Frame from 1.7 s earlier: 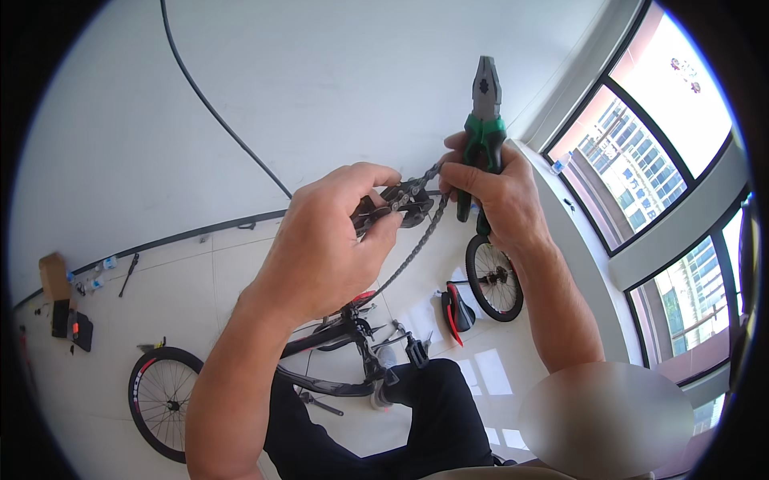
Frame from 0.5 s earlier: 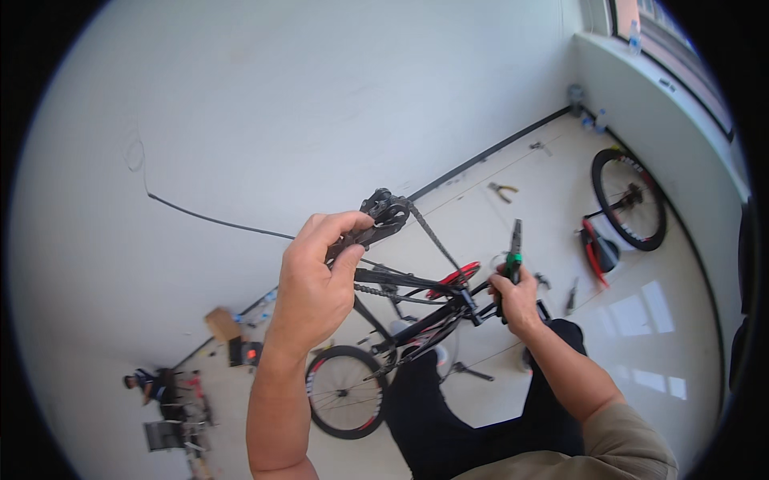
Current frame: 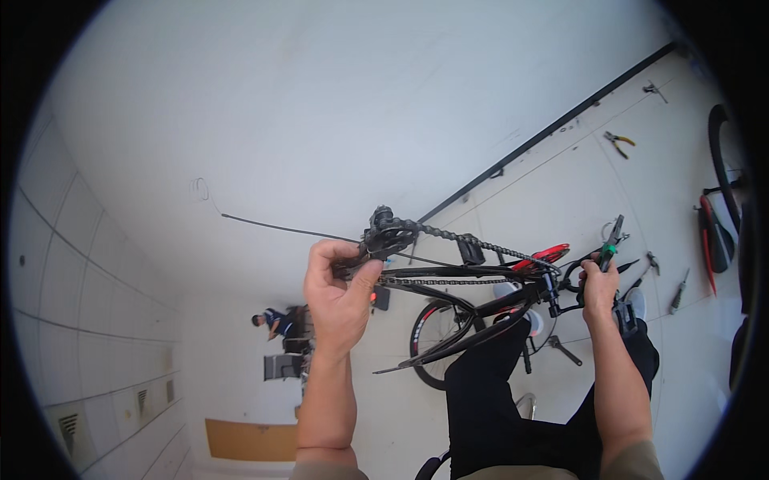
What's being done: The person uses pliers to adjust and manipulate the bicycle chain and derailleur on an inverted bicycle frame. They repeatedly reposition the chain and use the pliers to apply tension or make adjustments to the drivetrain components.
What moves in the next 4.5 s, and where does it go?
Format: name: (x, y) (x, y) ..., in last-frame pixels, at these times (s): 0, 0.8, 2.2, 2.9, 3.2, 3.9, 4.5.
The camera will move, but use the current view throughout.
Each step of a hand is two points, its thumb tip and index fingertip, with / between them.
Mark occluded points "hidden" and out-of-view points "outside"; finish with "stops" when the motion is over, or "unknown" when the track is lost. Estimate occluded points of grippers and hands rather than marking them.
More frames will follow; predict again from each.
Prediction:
green-handled pliers: (607, 252) (606, 268) (606, 275) (621, 284) (622, 269) (473, 186) (502, 184)
black and red bicycle frame: (511, 300) (518, 280) (503, 281) (508, 289) (507, 281) (475, 320) (477, 326)
bicycle chain: (475, 241) (449, 267) (442, 288) (440, 305) (446, 266) (456, 280) (481, 293)
black rear derailleur: (381, 240) (365, 260) (357, 279) (339, 288) (376, 265) (403, 234) (416, 235)
left hand: (379, 266)/(355, 251) (379, 283)/(340, 258) (343, 285)/(318, 281) (323, 294)/(297, 277) (353, 279)/(343, 276) (393, 248)/(386, 241) (409, 245)/(402, 234)
right hand: (587, 261)/(591, 258) (591, 270)/(590, 265) (592, 280)/(589, 275) (610, 290)/(605, 284) (605, 277)/(608, 272) (452, 229)/(461, 210) (474, 224)/(490, 207)

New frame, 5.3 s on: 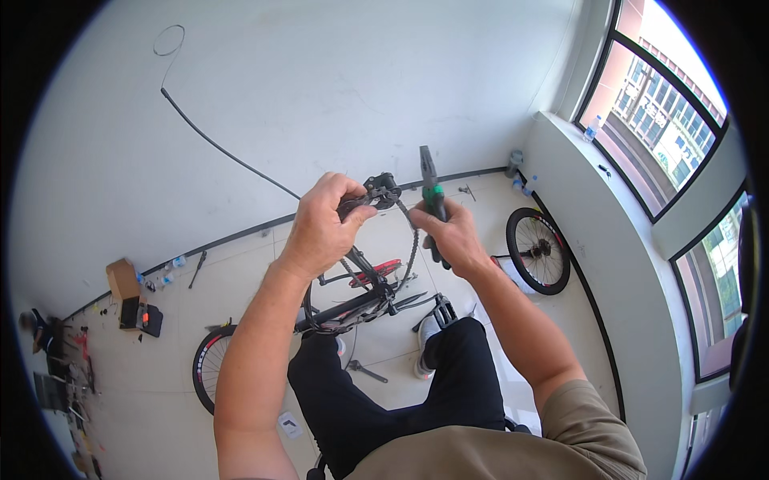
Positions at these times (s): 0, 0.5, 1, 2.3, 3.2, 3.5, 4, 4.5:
green-handled pliers: (434, 196) (445, 197) (451, 179) (468, 172) (465, 206) (417, 211) (448, 172) (442, 187)
bicycle chain: (416, 240) (393, 239) (393, 239) (393, 239) (393, 239) (402, 247) (429, 231) (420, 238)
left hand: (369, 209)/(358, 194) (374, 209)/(357, 177) (373, 203)/(353, 175) (377, 202)/(353, 178) (370, 202)/(348, 179) (366, 203)/(351, 179) (359, 204)/(347, 183) (357, 205)/(345, 189)
right hand: (414, 215)/(418, 215) (458, 244)/(450, 211) (469, 227)/(465, 174) (476, 225)/(481, 175) (453, 251)/(446, 226) (392, 229)/(397, 218) (413, 186)/(423, 186) (410, 202)/(415, 200)

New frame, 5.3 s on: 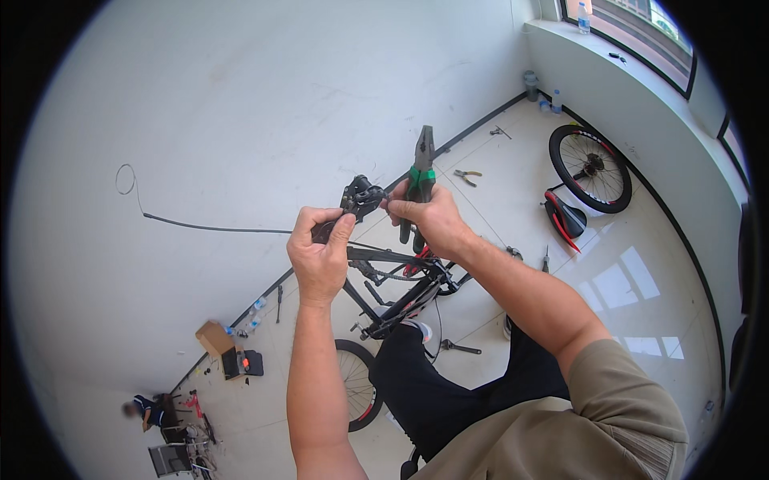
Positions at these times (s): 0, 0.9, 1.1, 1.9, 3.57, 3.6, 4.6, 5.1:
green-handled pliers: (422, 178) (463, 199) (526, 231) (587, 259) (489, 243) (481, 246) (455, 271) (468, 271)
bicycle chain: (410, 228) (411, 226) (411, 226) (409, 232) (395, 205) (393, 205) (405, 209) (405, 208)
black rear derailleur: (357, 200) (352, 203) (358, 204) (371, 195) (326, 179) (326, 179) (325, 172) (332, 161)
left hand: (351, 216)/(341, 218) (353, 220)/(326, 202) (358, 226)/(310, 209) (346, 237)/(336, 239) (297, 226)/(293, 222) (295, 227)/(292, 222) (296, 215)/(304, 215) (303, 208)/(311, 205)
right hand: (391, 204)/(395, 200) (435, 221)/(431, 213) (503, 247)/(502, 238) (572, 258)/(570, 254) (478, 266)/(478, 255) (474, 270)/(472, 258) (465, 281)/(463, 275) (470, 283)/(469, 273)

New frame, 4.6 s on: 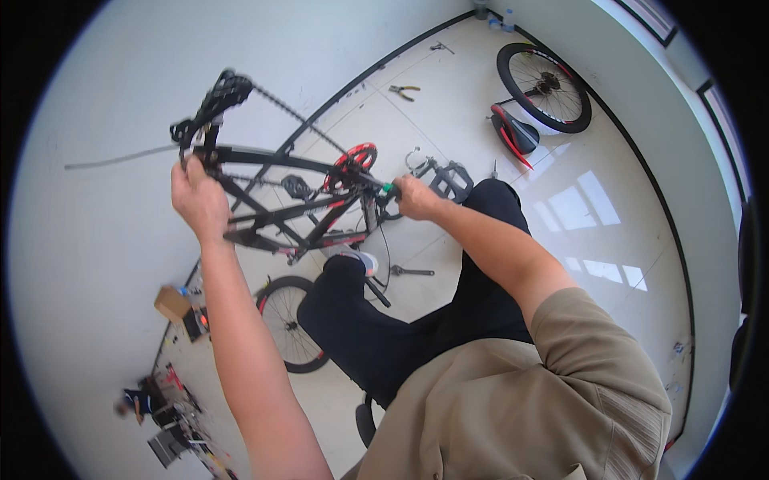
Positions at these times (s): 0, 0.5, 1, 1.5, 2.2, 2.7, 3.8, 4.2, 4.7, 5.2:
green-handled pliers: (387, 190) (401, 188) (475, 166) (494, 181) (492, 178) (463, 157) (318, 76) (320, 91) (542, 185) (551, 181)
black and red bicycle frame: (336, 200) (323, 213) (305, 219) (313, 212) (321, 208) (314, 209) (325, 202) stops
bicycle chain: (306, 124) (304, 122) (293, 130) (300, 124) (305, 129) (305, 126) (328, 124) (303, 123) stops
black rear derailleur: (216, 102) (223, 89) (226, 94) (233, 98) (237, 98) (238, 95) (225, 101) (217, 100) stops
left hand: (192, 157)/(202, 155) (197, 147)/(208, 142) (197, 152)/(204, 148) (205, 165)/(206, 162) (235, 190)/(235, 188) (217, 164)/(207, 165) (213, 137)/(225, 142) (211, 137)/(223, 140) (247, 152)/(233, 156) (255, 164)/(229, 160)
right hand: (400, 199)/(397, 193) (404, 201)/(402, 190) (461, 178)/(460, 165) (481, 191)/(478, 181) (479, 189)/(477, 179) (445, 167)/(448, 167) (297, 95)/(306, 93) (297, 109)/(301, 105) (539, 164)/(534, 165) (541, 168)/(539, 170)

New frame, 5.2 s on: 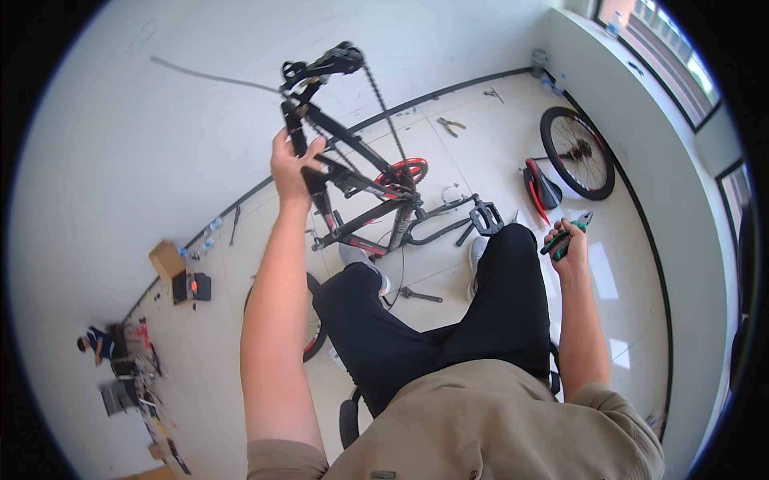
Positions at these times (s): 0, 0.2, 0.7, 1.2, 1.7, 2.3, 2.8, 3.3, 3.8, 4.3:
green-handled pliers: (571, 233) (571, 227) (564, 218) (509, 190) (471, 158) (461, 161) (490, 213) (483, 213) (480, 214) (478, 180)
bicycle chain: (387, 114) (384, 112) (384, 112) (384, 112) (422, 100) (415, 89) (410, 65) (408, 56) (412, 76) (425, 105)
left hand: (324, 139)/(298, 128) (323, 150)/(298, 139) (309, 229)/(296, 226) (387, 214)/(380, 199) (397, 182)/(398, 178) (387, 185)/(387, 183) (387, 183)/(385, 180) (380, 187)/(382, 184) (392, 188)/(384, 191) (394, 190)/(388, 192)
right hand: (564, 219)/(562, 221) (562, 218)/(562, 217) (555, 209)/(555, 209) (487, 196)/(486, 188) (449, 160)/(451, 158) (442, 165)/(446, 160) (483, 227)/(490, 217) (483, 227)/(484, 213) (477, 222)/(476, 210) (462, 180)/(463, 179)

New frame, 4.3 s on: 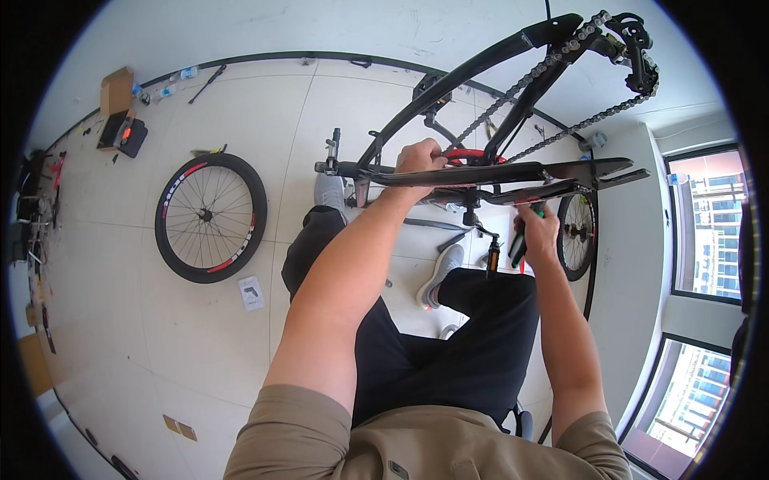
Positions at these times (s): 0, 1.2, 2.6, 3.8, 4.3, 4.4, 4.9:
green-handled pliers: (532, 216) (516, 198) (516, 202) (522, 180) (520, 176) (518, 176) (526, 178)
bicycle chain: (571, 130) (601, 108) (595, 109) (554, 119) (548, 121) stops
left hand: (447, 160)/(436, 156) (433, 157)/(426, 154) (429, 155)/(423, 155) (426, 158)/(420, 157) (422, 157)/(414, 156) (422, 155)/(414, 155) (432, 155)/(418, 155)
right hand: (519, 204)/(518, 202) (513, 160)/(510, 159) (516, 164)/(517, 164) (509, 169)/(507, 168) stops

